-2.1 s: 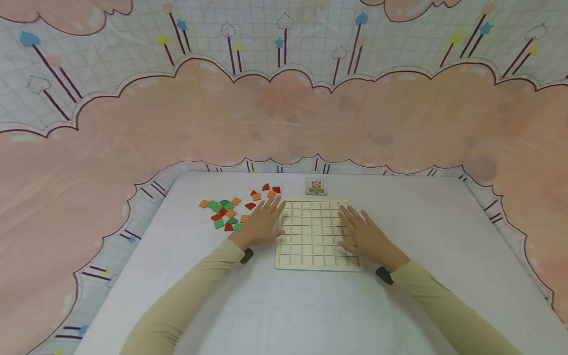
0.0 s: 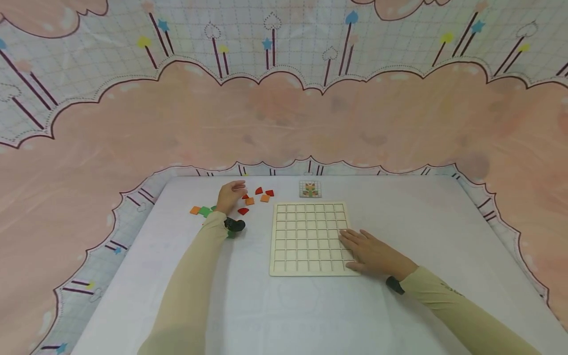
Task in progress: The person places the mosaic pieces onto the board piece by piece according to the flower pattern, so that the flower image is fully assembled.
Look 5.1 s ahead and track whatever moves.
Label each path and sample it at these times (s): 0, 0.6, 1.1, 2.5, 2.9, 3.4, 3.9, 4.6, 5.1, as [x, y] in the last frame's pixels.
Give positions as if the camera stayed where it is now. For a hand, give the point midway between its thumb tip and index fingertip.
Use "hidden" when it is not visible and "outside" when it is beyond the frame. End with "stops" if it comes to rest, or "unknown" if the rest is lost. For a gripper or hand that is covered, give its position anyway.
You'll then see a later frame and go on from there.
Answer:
red triangle mosaic piece: [245, 197] [245, 197] [245, 198] [242, 200] [242, 199] [242, 199] [242, 200] [241, 194] [261, 191]
left hand: [240, 186] [241, 193] [241, 197] [240, 201] [239, 201] [238, 201] [237, 202] [237, 196] [257, 192]

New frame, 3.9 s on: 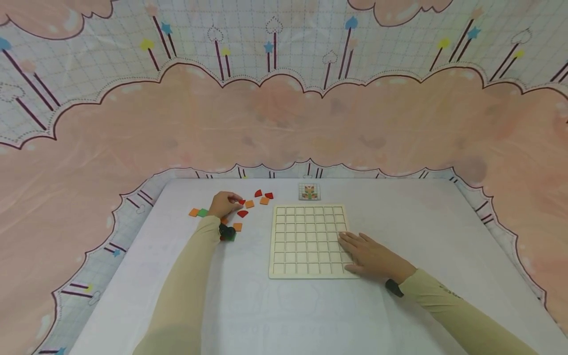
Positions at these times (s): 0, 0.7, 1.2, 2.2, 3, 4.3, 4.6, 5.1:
red triangle mosaic piece: [241, 202] [241, 195] [261, 192] [305, 210] [310, 217] stops
left hand: [236, 204] [237, 197] [257, 194] [301, 212] [304, 216] [298, 209] [280, 195] [258, 187]

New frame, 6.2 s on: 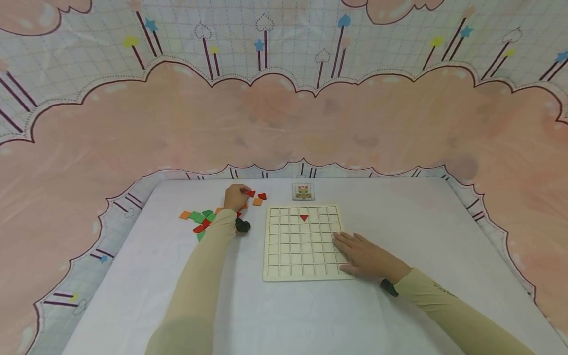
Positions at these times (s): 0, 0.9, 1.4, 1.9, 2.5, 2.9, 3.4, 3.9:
red quarter-circle mosaic piece: [251, 193] [252, 193] [249, 193] [248, 195] [253, 195] [267, 198] [281, 209] [293, 218]
left hand: [244, 194] [246, 193] [243, 195] [243, 195] [248, 196] [261, 199] [275, 210] [288, 219]

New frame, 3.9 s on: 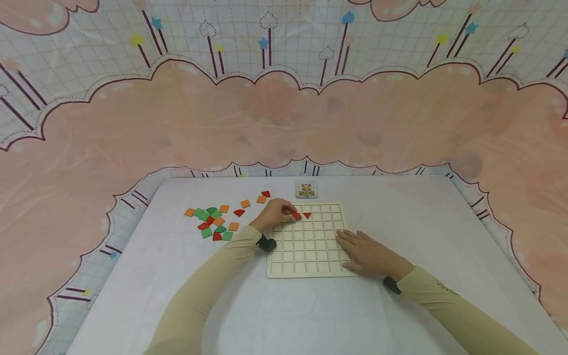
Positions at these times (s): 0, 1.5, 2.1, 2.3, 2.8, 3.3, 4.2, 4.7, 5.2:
left hand: [291, 216] [291, 217] [289, 216] [283, 206] [260, 190] [259, 195] [247, 196] [251, 194] [259, 194]

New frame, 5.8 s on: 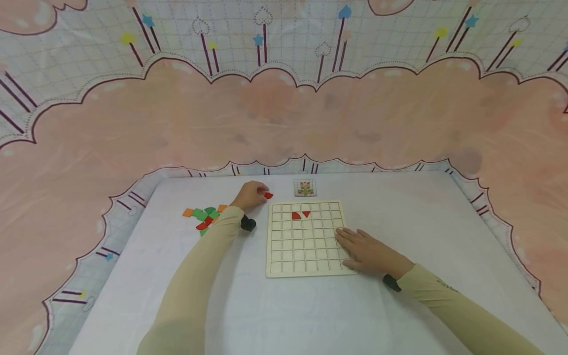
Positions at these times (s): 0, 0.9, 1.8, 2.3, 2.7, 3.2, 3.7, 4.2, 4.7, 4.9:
red quarter-circle mosaic piece: [268, 195] [267, 200] [266, 201] [263, 203] stops
left hand: [262, 196] [262, 201] [261, 202] [257, 202] [258, 205] stops

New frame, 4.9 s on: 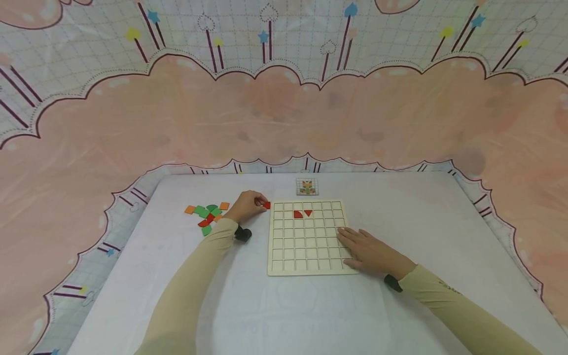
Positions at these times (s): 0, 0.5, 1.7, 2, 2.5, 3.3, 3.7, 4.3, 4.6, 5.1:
red quarter-circle mosaic piece: [267, 205] [268, 205] [282, 199] [293, 203] [308, 206] [317, 211] stops
left hand: [261, 207] [261, 206] [277, 201] [288, 204] [304, 208] [312, 211] [313, 212] [311, 215] [311, 216] [300, 213]

